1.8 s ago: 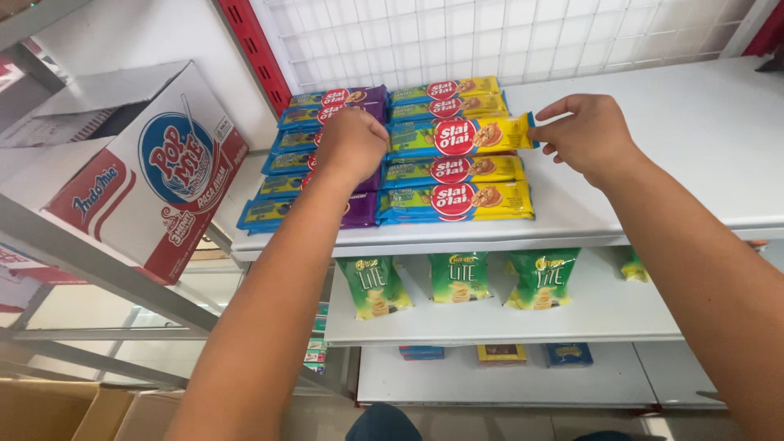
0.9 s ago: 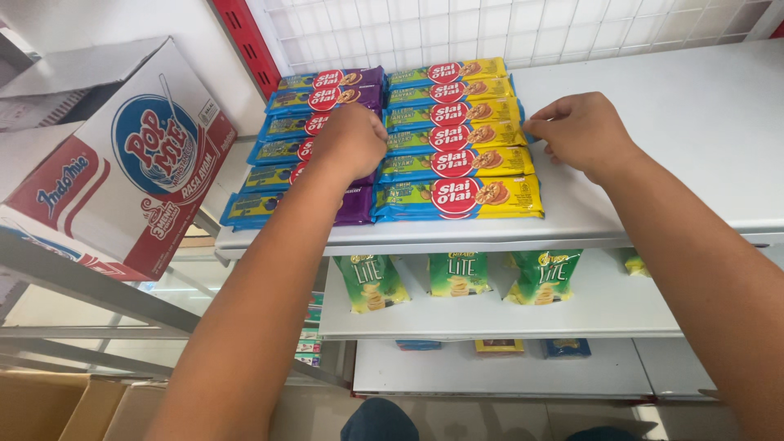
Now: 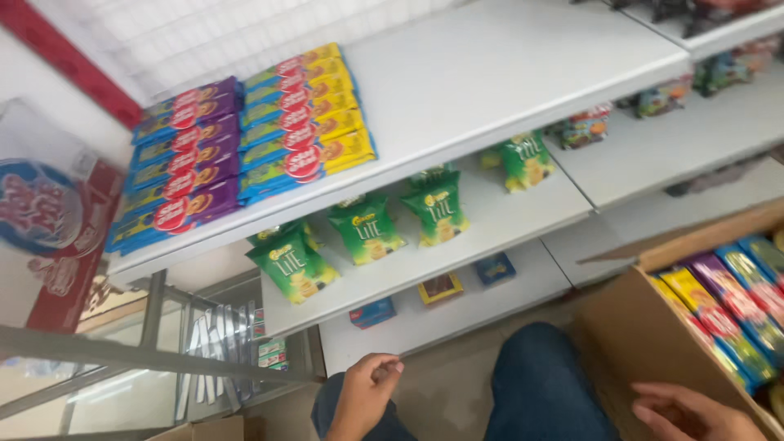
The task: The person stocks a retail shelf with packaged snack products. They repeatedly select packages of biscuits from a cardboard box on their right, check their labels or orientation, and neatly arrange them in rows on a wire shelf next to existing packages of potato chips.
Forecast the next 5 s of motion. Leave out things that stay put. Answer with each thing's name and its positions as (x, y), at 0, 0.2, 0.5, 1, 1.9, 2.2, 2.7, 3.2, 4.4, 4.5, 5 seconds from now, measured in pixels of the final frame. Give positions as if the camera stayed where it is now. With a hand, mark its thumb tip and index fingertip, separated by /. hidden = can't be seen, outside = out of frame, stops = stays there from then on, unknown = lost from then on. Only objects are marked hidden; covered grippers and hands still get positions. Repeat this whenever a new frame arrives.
yellow and blue Slai O'lai biscuit pack: hidden (709, 337) (709, 337) (709, 337) (708, 325) (761, 319) outside outside outside outside (609, 279)
left hand: (400, 366)/(401, 364) (429, 385)/(430, 382) (446, 404)/(442, 402) (446, 398)/(443, 391) (488, 384)/(481, 378) (583, 383)/(577, 374) outside (722, 344)/(711, 335) (763, 374)/(752, 365) (734, 353)/(748, 351) (502, 262)/(490, 232)
right hand: (637, 412)/(633, 393) outside/(639, 420) outside outside (702, 375)/(701, 373) (783, 383)/(778, 380) outside outside outside outside (747, 348)/(747, 312)

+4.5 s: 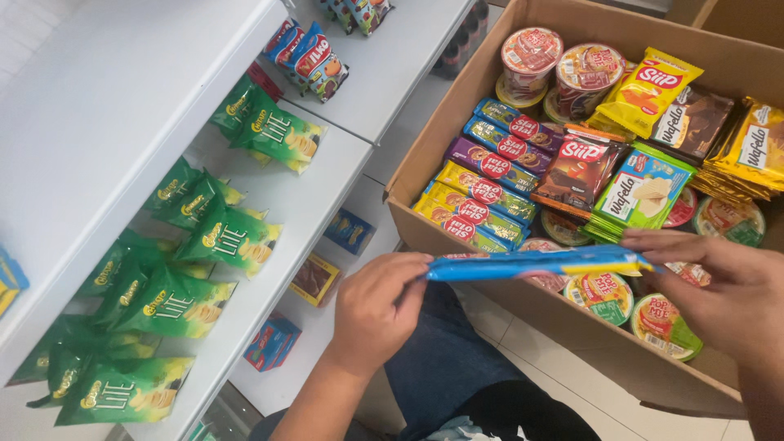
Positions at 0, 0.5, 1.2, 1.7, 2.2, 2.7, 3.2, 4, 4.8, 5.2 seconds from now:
yellow and blue Slai O'lai biscuit pack: (537, 263) (306, 275) outside outside outside outside stops
left hand: (424, 273)/(428, 268) (186, 339)/(170, 309) outside outside outside outside outside (329, 416)/(313, 390) (354, 394)/(339, 367) (355, 397)/(341, 375)
right hand: (639, 264)/(645, 261) (443, 253)/(428, 225) outside outside outside outside (453, 198)/(443, 190) (530, 357)/(521, 351) (516, 263)/(513, 238) (495, 255)/(498, 251)

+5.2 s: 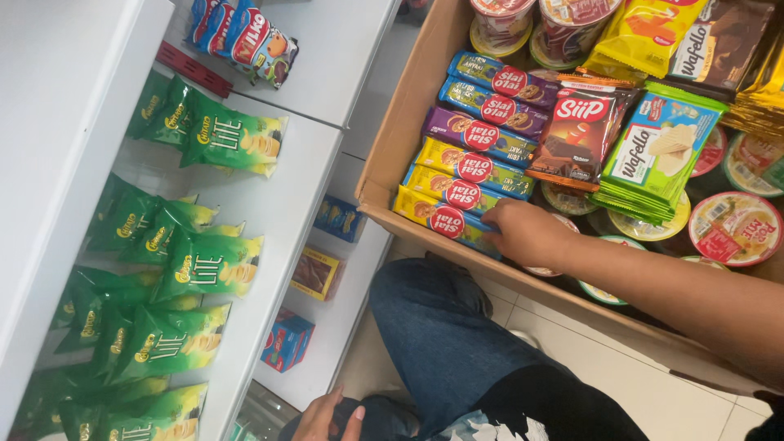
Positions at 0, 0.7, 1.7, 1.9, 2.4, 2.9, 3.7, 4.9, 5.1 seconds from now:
yellow and blue Slai O'lai biscuit pack: (462, 195) (503, 188) (515, 239) (514, 244) (505, 246) (509, 239) (434, 258) outside outside
left hand: (358, 407)/(342, 385) (428, 337)/(418, 309) (422, 260)/(417, 248) (416, 260)/(416, 250) (411, 261)/(408, 254) (396, 283)/(393, 271) (333, 312)/(322, 286) outside outside
right hand: (485, 238)/(488, 232) (503, 257)/(492, 227) (619, 238)/(619, 215) (612, 239)/(620, 227) (592, 238)/(601, 233) (623, 227)/(627, 228) (550, 226)/(535, 200) outside outside

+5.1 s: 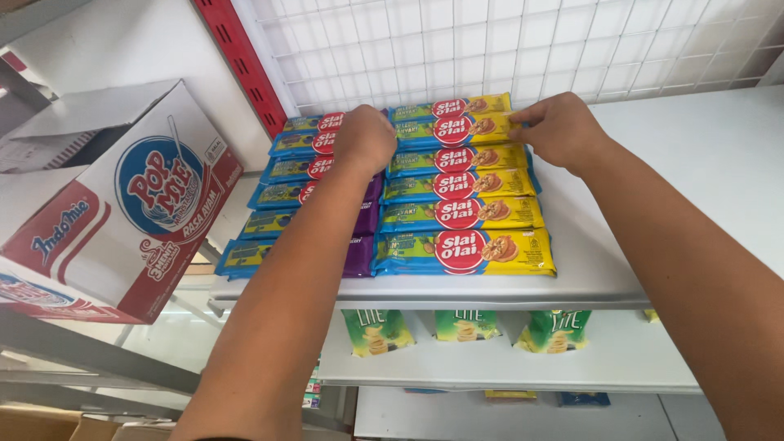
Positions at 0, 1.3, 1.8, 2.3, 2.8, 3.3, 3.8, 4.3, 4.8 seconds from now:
left hand: (388, 136)/(395, 138) (364, 420)/(366, 402) outside unknown

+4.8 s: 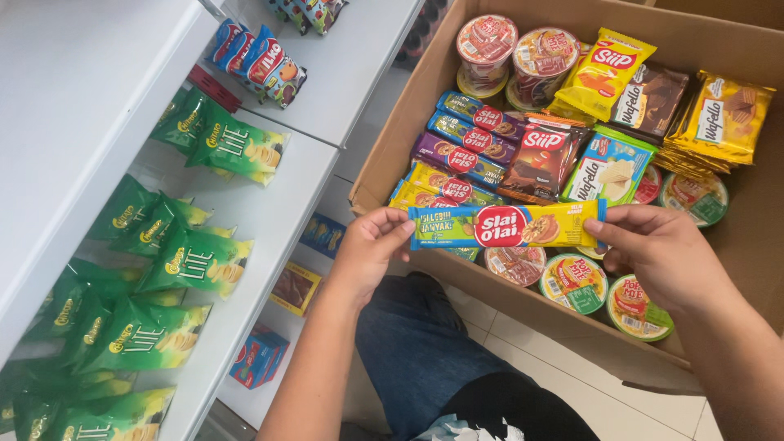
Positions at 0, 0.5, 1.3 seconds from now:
yellow and blue Slai O'lai biscuit pack: (503, 225) (506, 226) (518, 238)
left hand: (413, 225)/(413, 223) (415, 233)/(414, 227) (426, 270)/(414, 257)
right hand: (591, 226)/(597, 226) (600, 228)/(611, 225) (623, 254)/(631, 258)

